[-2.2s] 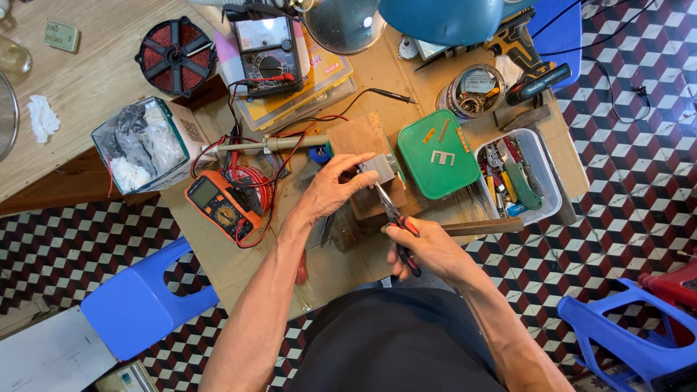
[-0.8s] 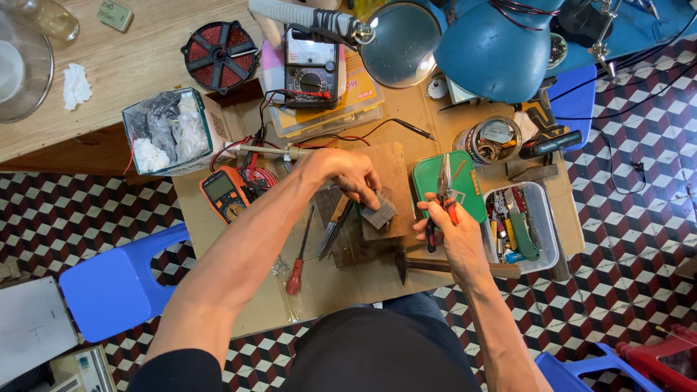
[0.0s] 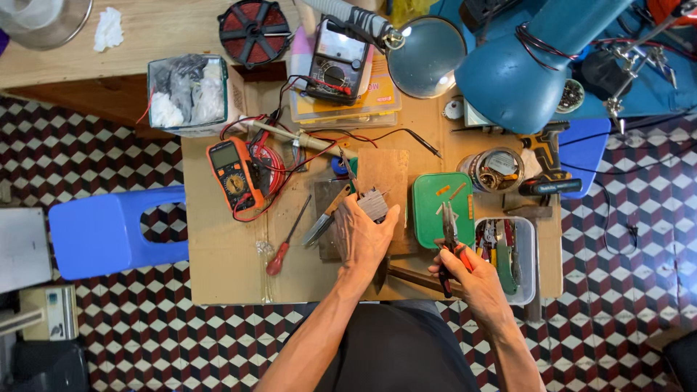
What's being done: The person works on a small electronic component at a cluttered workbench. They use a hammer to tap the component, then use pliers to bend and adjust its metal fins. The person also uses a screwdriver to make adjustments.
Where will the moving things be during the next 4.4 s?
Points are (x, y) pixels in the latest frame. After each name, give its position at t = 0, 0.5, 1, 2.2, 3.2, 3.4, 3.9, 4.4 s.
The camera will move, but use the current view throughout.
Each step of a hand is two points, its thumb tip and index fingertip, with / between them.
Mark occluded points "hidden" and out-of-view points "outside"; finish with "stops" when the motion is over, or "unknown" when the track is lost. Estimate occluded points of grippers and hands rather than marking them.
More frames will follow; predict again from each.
red-handled needle-nose pliers: (451, 245) (435, 241) (414, 230) stops
left hand: (397, 208)/(356, 194) (377, 210)/(369, 175) (384, 206)/(369, 177) (388, 206)/(375, 179) stops
right hand: (446, 253)/(437, 249) (436, 248)/(428, 257) (416, 236)/(415, 251) (416, 233)/(411, 245) (416, 234)/(405, 243) (416, 234)/(405, 245) (417, 232)/(412, 244) (415, 232)/(404, 246)

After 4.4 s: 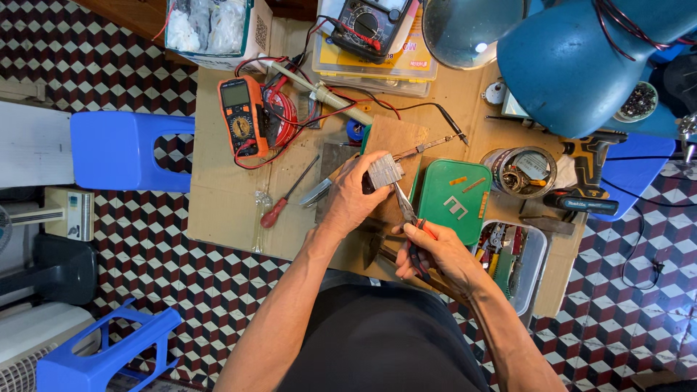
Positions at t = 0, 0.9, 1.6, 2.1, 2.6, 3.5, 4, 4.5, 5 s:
left hand: (391, 190)/(383, 155) (390, 200)/(396, 197) (392, 202)/(398, 202) (396, 204)/(391, 191) (397, 204)/(390, 191) (400, 205)/(392, 193) (400, 204)/(390, 192) (401, 206)/(392, 192) (393, 202)/(401, 197)
right hand: (410, 224)/(396, 234) (415, 233)/(404, 242) (412, 225)/(403, 242) (411, 223)/(411, 246) (412, 223)/(409, 244) (413, 221)/(407, 240) stops

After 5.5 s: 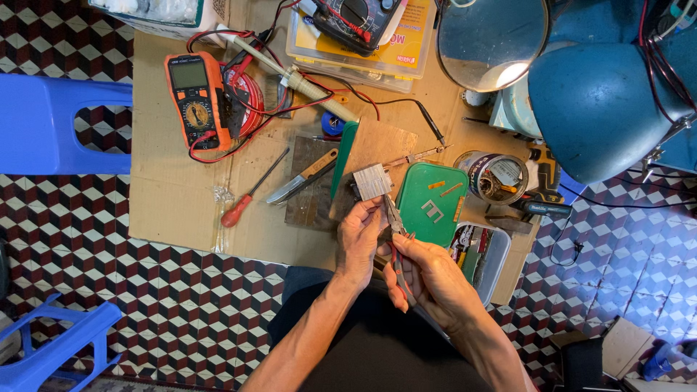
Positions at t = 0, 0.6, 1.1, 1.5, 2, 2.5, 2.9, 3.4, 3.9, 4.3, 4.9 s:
red-handled needle-nose pliers: (400, 236) (427, 246) (422, 259) (418, 253) (413, 247) (400, 242) (401, 242) (408, 252) (450, 270) (445, 268) (418, 263)
small laminated transformer: (371, 182) (371, 182) (377, 180) (381, 183) (378, 183) (379, 182) (382, 184) (379, 179) (368, 188) (357, 184) (384, 185)
left hand: (382, 209)/(388, 199) (369, 218)/(368, 202) (381, 201)/(377, 160) (386, 197)/(382, 163) (383, 198)/(379, 165) (382, 195)/(380, 162) (384, 198)/(390, 178) (378, 205)/(379, 195) (369, 209)/(357, 168) (347, 199)/(361, 172) (365, 187)/(401, 174)
right hand: (402, 237)/(385, 253) (426, 249)/(411, 261) (415, 262)/(403, 278) (412, 257)/(410, 264) (405, 248)/(392, 257) (398, 248)/(386, 263) (402, 244)/(384, 252) (406, 257)/(391, 260) (446, 274)/(429, 283) (442, 278)/(435, 295) (415, 268)/(420, 291)

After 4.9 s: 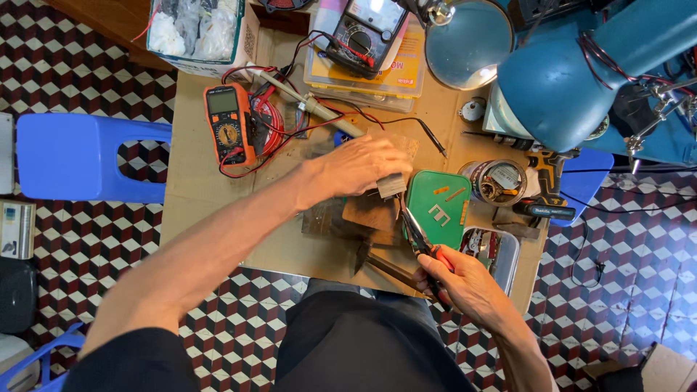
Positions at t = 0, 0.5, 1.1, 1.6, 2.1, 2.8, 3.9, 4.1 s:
red-handled needle-nose pliers: (427, 249) (407, 221) (413, 229) (411, 233) (407, 200) (390, 200) (393, 197) (395, 199)
left hand: (373, 186)/(405, 171) (365, 198)/(365, 187) (365, 198)/(365, 191) (357, 180)/(358, 173) (370, 155)/(375, 152) (384, 157)/(390, 156) stops
right hand: (423, 254)/(430, 277) (406, 231)/(424, 249) (409, 236)/(410, 257) (408, 241)/(416, 264) (406, 203)/(403, 225) (394, 199)/(381, 212) (393, 188)/(385, 208) (395, 190)/(388, 208)

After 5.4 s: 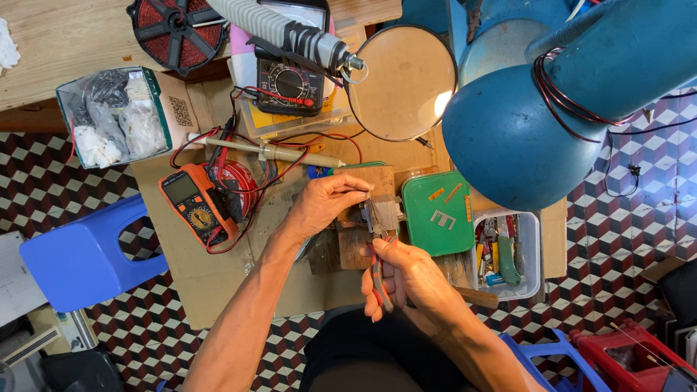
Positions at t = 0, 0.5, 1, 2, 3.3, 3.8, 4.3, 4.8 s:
red-handled needle-nose pliers: (379, 245) (375, 243) (383, 255) (380, 249) (385, 257) (384, 255) (383, 255) (415, 260)
left hand: (362, 196)/(369, 187) (362, 196)/(369, 187) (362, 195)/(369, 187) (362, 196)/(370, 192) (350, 222)/(352, 216) (350, 223)/(350, 217) (349, 223)/(349, 217) (346, 219)/(347, 196)
right hand: (384, 241)/(366, 255) (379, 240)/(361, 256) (387, 252)/(369, 267) (383, 244)/(366, 259) (381, 256)/(391, 281) (384, 253)/(398, 278) (381, 253)/(383, 276) (413, 260)/(416, 285)

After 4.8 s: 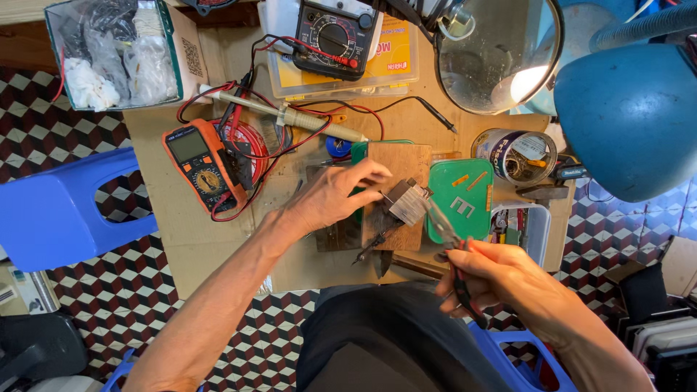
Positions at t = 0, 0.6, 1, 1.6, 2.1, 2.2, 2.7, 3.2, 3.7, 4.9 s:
red-handled needle-nose pliers: (456, 246) (485, 246) (463, 217) (456, 206) stops
red-handled screwdriver: hidden (290, 247) (284, 225) (291, 273) (343, 298) (391, 282) (489, 224) (497, 213) stops
wooden-handled knife: hidden (323, 199) (323, 199) (323, 199) (323, 199) (323, 199) (310, 195) (429, 306) (453, 211) (426, 227)
left hand: (382, 197)/(385, 172) (414, 226)/(368, 186) (295, 219)/(277, 209) (294, 270)/(291, 266) (297, 278)/(321, 262) (293, 229)/(295, 219) (303, 212)/(298, 213) (381, 313)/(378, 318) (411, 237)/(381, 219) (405, 232)/(385, 215)
right hand: (455, 246)/(452, 272) (481, 255)/(469, 256) (459, 231)/(473, 207) (443, 265)/(440, 251) (375, 316)/(368, 299) (412, 303)/(402, 281) (490, 240)/(500, 232) (406, 319)/(379, 290) (457, 220)/(447, 212) (434, 245)/(428, 227)

